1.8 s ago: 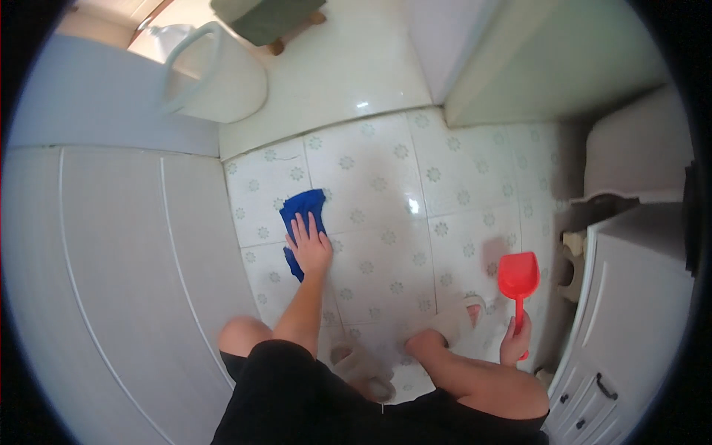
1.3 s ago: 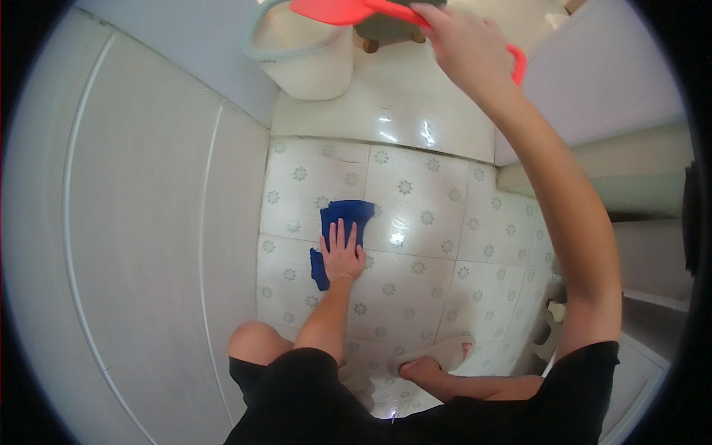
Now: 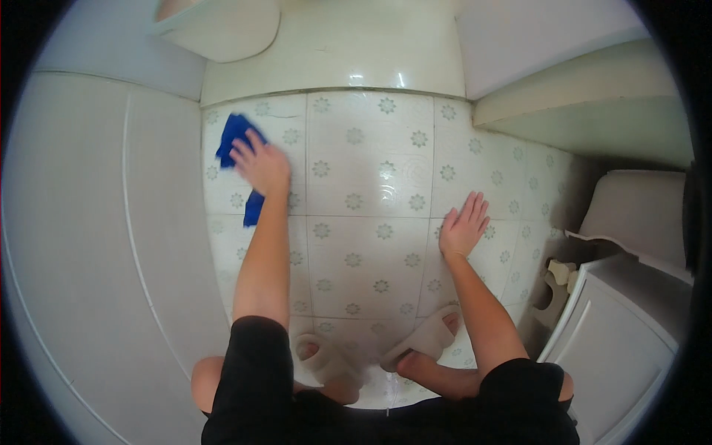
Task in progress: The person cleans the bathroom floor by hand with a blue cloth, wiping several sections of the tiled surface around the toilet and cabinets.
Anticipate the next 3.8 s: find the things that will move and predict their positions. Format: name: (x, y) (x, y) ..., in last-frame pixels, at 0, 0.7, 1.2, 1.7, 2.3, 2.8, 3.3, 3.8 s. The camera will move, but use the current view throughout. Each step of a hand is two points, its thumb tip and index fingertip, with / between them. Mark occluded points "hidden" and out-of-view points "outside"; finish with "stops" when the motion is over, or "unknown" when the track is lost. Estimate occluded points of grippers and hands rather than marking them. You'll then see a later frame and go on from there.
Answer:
blue cloth: (241, 156) (220, 156) (423, 206) (216, 262) (296, 259) (320, 244) (231, 281) (401, 241)
left hand: (269, 145)/(248, 130) (239, 165)/(225, 145) (438, 221)/(439, 196) (234, 270)/(216, 253) (313, 273)/(300, 255) (348, 244)/(333, 223) (254, 274)/(230, 271) (422, 262)/(420, 237)
right hand: (455, 210)/(475, 193) (455, 211)/(475, 193) (456, 213)/(475, 195) (457, 210)/(474, 192) (468, 206)/(486, 190) (465, 207)/(482, 191) (462, 210)/(479, 192) (469, 222)/(481, 202)

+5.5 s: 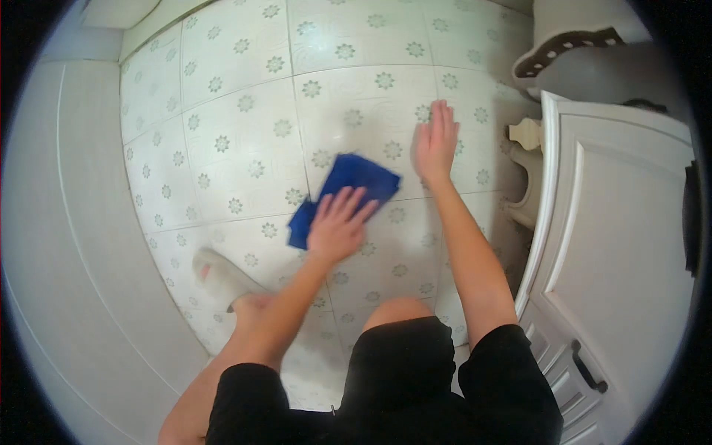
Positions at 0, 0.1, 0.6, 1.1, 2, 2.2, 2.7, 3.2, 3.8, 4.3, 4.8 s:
blue cloth: (348, 191) (271, 186) (358, 89) (299, 163) (427, 198) (423, 196) (434, 228) (443, 224) (440, 274) (436, 133) (408, 272)
left hand: (358, 219)/(371, 196) (288, 209)/(288, 182) (394, 106)/(400, 81) (306, 191)/(315, 163) (366, 219)/(375, 189) (332, 225)/(325, 197) stops
right hand: (425, 129)/(438, 107) (437, 181)/(451, 158) (441, 222)/(461, 202) (445, 227)/(463, 210) (448, 224)/(469, 208) (441, 224)/(457, 205) (430, 248)/(456, 230) (420, 221)/(425, 195) (418, 283)/(427, 262) (412, 113)/(421, 84) (386, 292)/(388, 268)

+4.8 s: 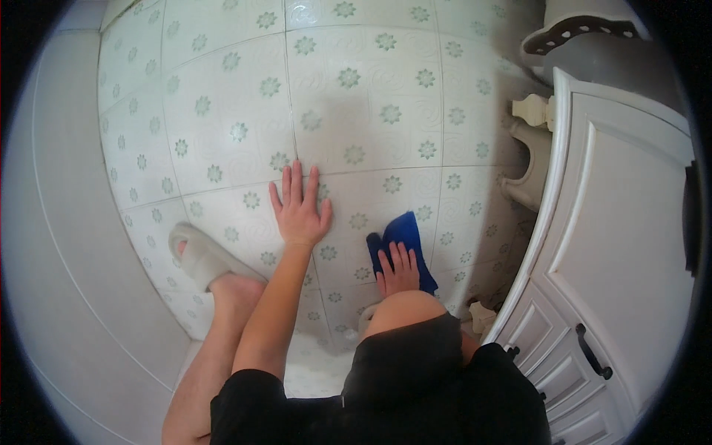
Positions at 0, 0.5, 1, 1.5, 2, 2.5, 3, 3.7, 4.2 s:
blue cloth: (402, 247) (397, 98) (397, 94) (404, 74) (375, 106) (362, 130) (363, 177) (394, 146) (467, 139)
left hand: (327, 198)/(314, 165) (299, 214)/(276, 189) (294, 227)/(267, 203) (295, 229)/(268, 205) (294, 226)/(266, 202) (291, 224)/(265, 201) stops
right hand: (379, 267)/(382, 241) (370, 76)/(383, 41) (369, 70)/(384, 37) (375, 48)/(381, 16) (337, 115)/(346, 73) (379, 162)/(371, 142) (367, 200)/(365, 192) (366, 150)/(389, 112) (451, 129)/(477, 112)

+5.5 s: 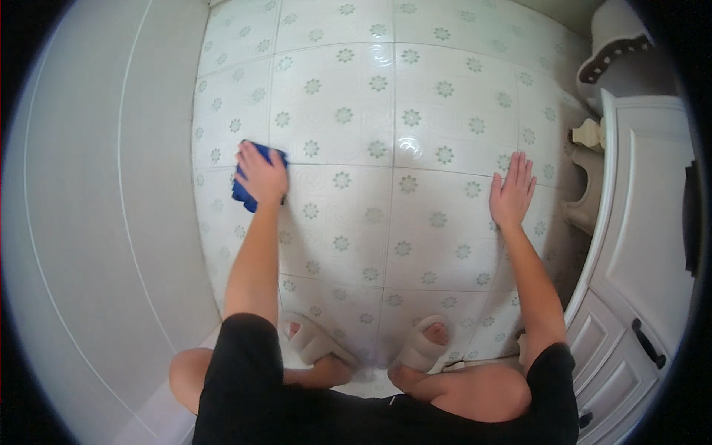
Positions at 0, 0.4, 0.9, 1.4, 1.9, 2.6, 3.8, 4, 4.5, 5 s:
blue cloth: (259, 175) (232, 184) (222, 157) (408, 89) (218, 122) (462, 85) (308, 196) (234, 218) (226, 282) (216, 233)
left hand: (276, 151)/(248, 141) (242, 161)/(218, 156) (232, 132)/(211, 136) (425, 96)/(418, 68) (224, 98)/(205, 102) (487, 96)/(491, 72) (325, 204)/(310, 174) (247, 218)/(226, 203) (223, 263)/(216, 275) (229, 225)/(206, 218)
right hand: (496, 175)/(516, 153) (480, 158)/(503, 139) (430, 138)/(453, 115) (431, 141)/(458, 118) (429, 145)/(457, 121) (425, 149)/(450, 121) (438, 135)/(463, 112) stops

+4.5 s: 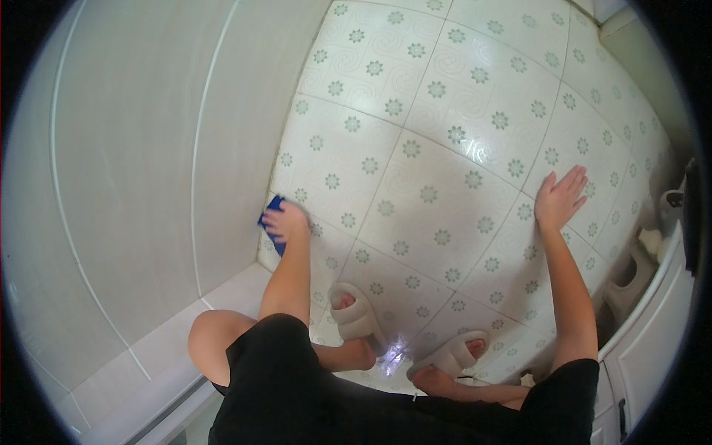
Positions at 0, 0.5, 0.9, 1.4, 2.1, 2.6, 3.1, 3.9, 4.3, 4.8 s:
blue cloth: (276, 222) (291, 169) (279, 221) (278, 223) (336, 117) (347, 175) (504, 224) (505, 176) (485, 253) (557, 234)
left hand: (282, 202)/(266, 212) (309, 165)/(285, 149) (291, 201)/(267, 199) (291, 216)/(268, 208) (359, 108)/(339, 92) (373, 186)/(363, 157) (517, 246)/(530, 223) (524, 193)/(530, 167) (475, 276)/(500, 268) (558, 258)/(572, 243)

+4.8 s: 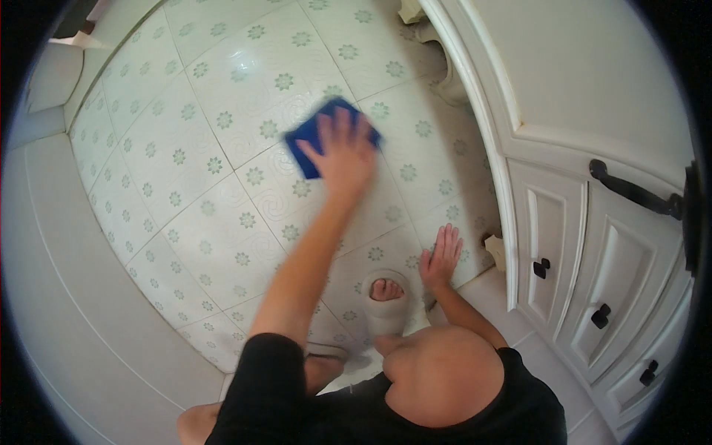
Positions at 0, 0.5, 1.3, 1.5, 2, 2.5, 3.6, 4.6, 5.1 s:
blue cloth: (332, 137) (259, 158) (356, 184) (351, 106) (420, 82) (420, 39) (508, 195) (498, 200) (485, 135)
left hand: (361, 147)/(355, 121) (289, 177)/(290, 151) (306, 213)/(295, 184) (306, 214)/(295, 187) (308, 215)/(298, 188) stops
right hand: (426, 251)/(444, 227) (425, 252)/(443, 229) (350, 206)/(356, 165) (347, 119)/(358, 77) (423, 97)/(447, 73) (413, 39)/(446, 44) (504, 203)/(515, 209) (489, 202)/(501, 214) (472, 132)/(500, 137)

